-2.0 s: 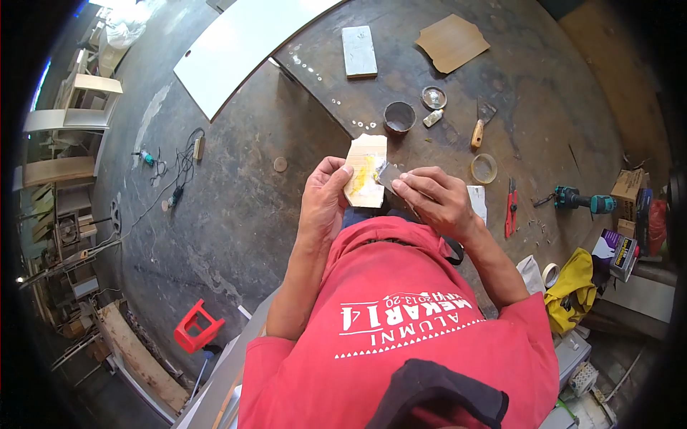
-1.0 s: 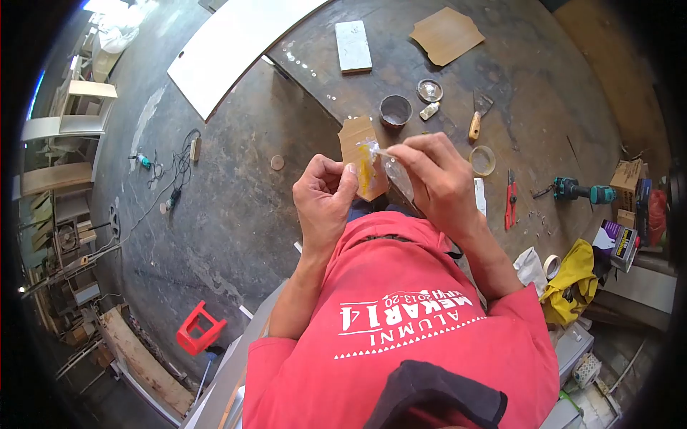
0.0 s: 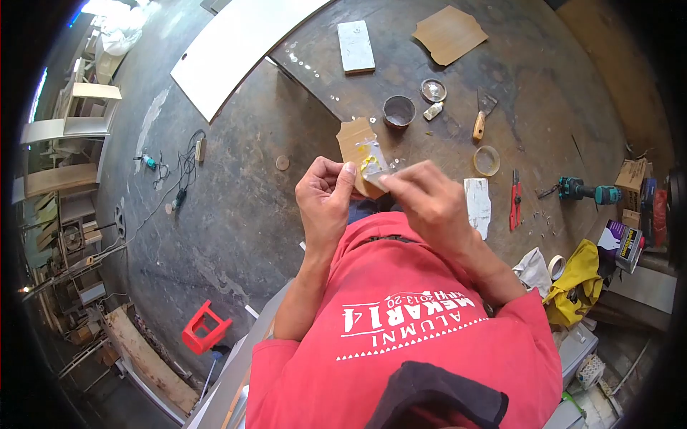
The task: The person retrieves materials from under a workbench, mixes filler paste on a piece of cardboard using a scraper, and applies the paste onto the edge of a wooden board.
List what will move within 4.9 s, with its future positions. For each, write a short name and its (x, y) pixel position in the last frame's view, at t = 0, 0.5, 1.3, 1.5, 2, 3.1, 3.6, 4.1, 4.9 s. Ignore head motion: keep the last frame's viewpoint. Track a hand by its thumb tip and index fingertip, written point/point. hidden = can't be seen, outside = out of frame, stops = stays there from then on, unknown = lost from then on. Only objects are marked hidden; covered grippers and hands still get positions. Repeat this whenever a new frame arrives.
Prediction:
brown cardboard mixing palette: (363, 158) (369, 159) (357, 155) (366, 165) (360, 165) (354, 152) (358, 151) (352, 152) (343, 155)
small flat scraper: (379, 180) (380, 161) (377, 178) (381, 163) (384, 171) (379, 164) (375, 162) (373, 178) (393, 178)
left hand: (350, 162)/(351, 173) (356, 165)/(356, 175) (344, 159)/(342, 166) (345, 161)/(342, 162) (338, 162)/(338, 161) (340, 159)/(339, 167) (345, 159)/(344, 167) (338, 159)/(338, 167) (321, 156)/(321, 155)
right hand: (399, 193)/(388, 176) (402, 177)/(393, 165) (401, 182)/(391, 168) (402, 175)/(392, 161) (408, 190)/(394, 175) (400, 187)/(389, 166) (398, 178)/(387, 161) (397, 184)/(383, 172) (411, 182)/(404, 172)

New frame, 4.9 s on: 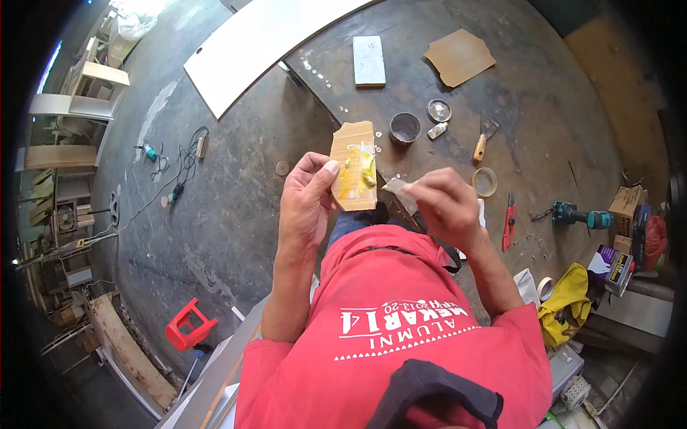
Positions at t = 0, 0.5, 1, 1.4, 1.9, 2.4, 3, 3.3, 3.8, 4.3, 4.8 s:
brown cardboard mixing palette: (353, 165) (361, 171) (365, 169) (366, 170) (362, 169) (368, 165) (356, 156) (357, 159) (359, 158) (361, 159) (360, 164)
small flat scraper: (398, 191) (413, 155) (372, 179) (378, 163) (379, 184) (381, 176) (395, 178) (387, 177) (372, 180) (393, 167) (376, 178)
left hand: (333, 163)/(332, 163) (342, 169)/(341, 171) (348, 167)/(350, 167) (349, 167)/(350, 168) (345, 165)/(346, 165) (345, 157)/(350, 160) (336, 154)/(338, 156) (337, 155)/(338, 160) (342, 156)/(343, 162) stops
right hand: (415, 196)/(410, 186) (428, 162)/(422, 152) (398, 190)/(384, 173) (400, 176)/(386, 162) (401, 196)/(389, 183) (401, 190)/(393, 178) (414, 195)/(408, 178) (408, 202)/(397, 180) (394, 197)/(381, 180) (415, 177)/(408, 164) (396, 191)/(388, 177)

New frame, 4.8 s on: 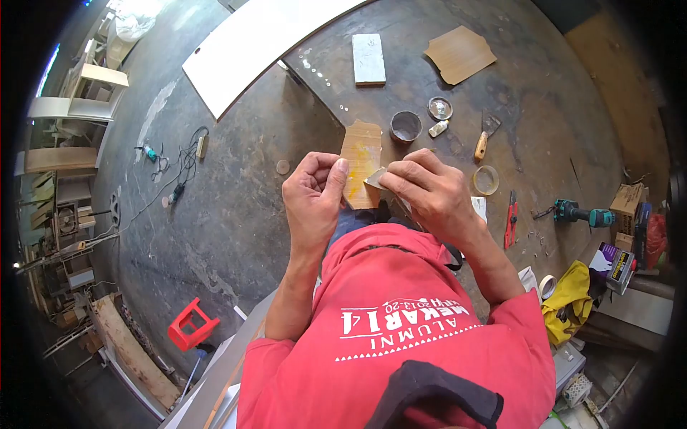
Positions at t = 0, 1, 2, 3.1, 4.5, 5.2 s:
small flat scraper: (377, 179) (388, 181) (385, 183) (374, 184) (397, 185) (382, 186)
right hand: (397, 191)/(389, 178) (410, 204)/(399, 189) (402, 198)/(391, 182) (394, 196)/(383, 182) (406, 177)/(402, 182) (403, 202)/(392, 185)

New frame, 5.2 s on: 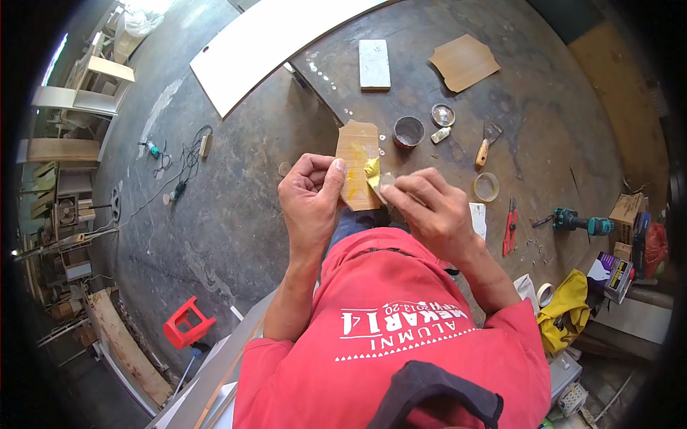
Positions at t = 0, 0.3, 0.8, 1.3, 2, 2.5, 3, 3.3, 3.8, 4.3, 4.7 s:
brown cardboard mixing palette: (359, 165) (360, 166) (363, 169) (363, 172) (372, 173) (346, 160) (327, 162) (314, 164) (315, 161) (319, 165) (322, 165)
small flat scraper: (384, 187) (383, 189) (379, 183) (385, 180) (394, 181) (406, 174) (415, 127) hidden hidden hidden (414, 129)
left hand: (341, 161)/(341, 167) (342, 163)/(343, 169) (346, 170)/(345, 173) (340, 166)/(343, 167) (347, 164)/(349, 165) (325, 159)/(328, 158) (307, 161)/(313, 160) (296, 164)/(301, 164) (296, 161)/(302, 161) (300, 165)/(305, 165) (302, 167)/(307, 166)
right hand: (405, 203)/(394, 185) (402, 202)/(390, 188) (399, 195)/(389, 181) (399, 199)/(391, 185) (408, 179)/(404, 177) (415, 179)/(413, 175) (420, 129)/(417, 126) (412, 131)/(408, 132) (413, 131)/(409, 133) (413, 133)/(408, 134) (422, 129)/(416, 129)

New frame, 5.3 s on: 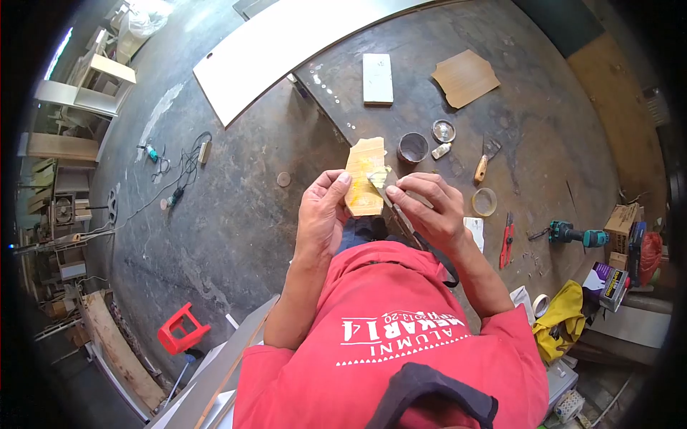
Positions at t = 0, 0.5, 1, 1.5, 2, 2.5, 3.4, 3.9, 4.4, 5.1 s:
brown cardboard mixing palette: (365, 176) (358, 178) (358, 178) (359, 179) (357, 184) (356, 189) (348, 178) (355, 182) stops
small flat scraper: (388, 186) (401, 195) (390, 197) (378, 201) (369, 200) (384, 196) (378, 208) (377, 194) (373, 190) (369, 199)
left hand: (345, 174)/(351, 173) (337, 176)/(342, 176) (338, 176)/(339, 177) (341, 177)/(340, 179) (340, 181)/(341, 185) (340, 184)/(340, 181) (330, 176)/(329, 166) (338, 179)/(335, 168) (342, 183)/(342, 172) (335, 180)/(338, 170)
right hand: (399, 200)/(396, 188) (415, 212)/(406, 200) (407, 216)/(400, 200) (400, 209)/(389, 196) (392, 209)/(381, 199) (400, 206)/(394, 199) (400, 225)/(389, 209) (397, 214)/(387, 201) (392, 205)/(384, 187) (391, 211)/(386, 200)

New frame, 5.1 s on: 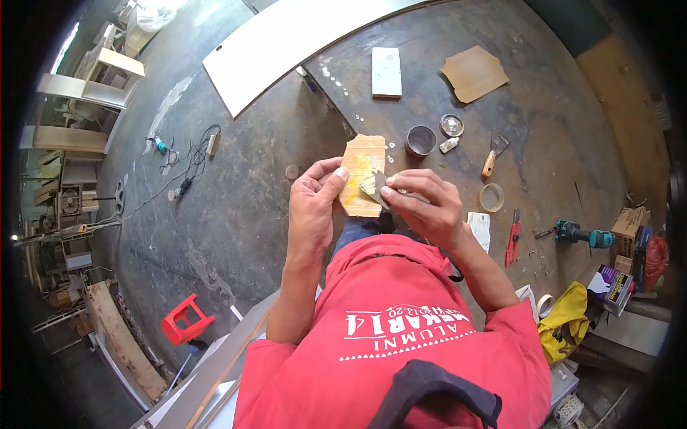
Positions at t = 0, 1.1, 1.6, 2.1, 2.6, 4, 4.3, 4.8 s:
brown cardboard mixing palette: (363, 175) (351, 167) (358, 172) (367, 175) (359, 171) (362, 167) (374, 173) (358, 175)
small flat scraper: (375, 187) (378, 201) (379, 193) (385, 181) (387, 215) (390, 192) (392, 174) (389, 211)
left hand: (342, 168)/(345, 159) (332, 166)/(331, 156) (339, 170)/(338, 158) (347, 172)/(347, 161) (341, 167)/(343, 157) (347, 166)/(343, 153) (358, 170)/(354, 157) (344, 169)/(342, 160)
right hand: (396, 199)/(391, 188) (403, 219)/(392, 205) (402, 214)/(394, 200) (407, 198)/(398, 185) (406, 208)/(397, 200) (413, 211)/(408, 196) (412, 191)/(407, 175) (411, 214)/(401, 203)

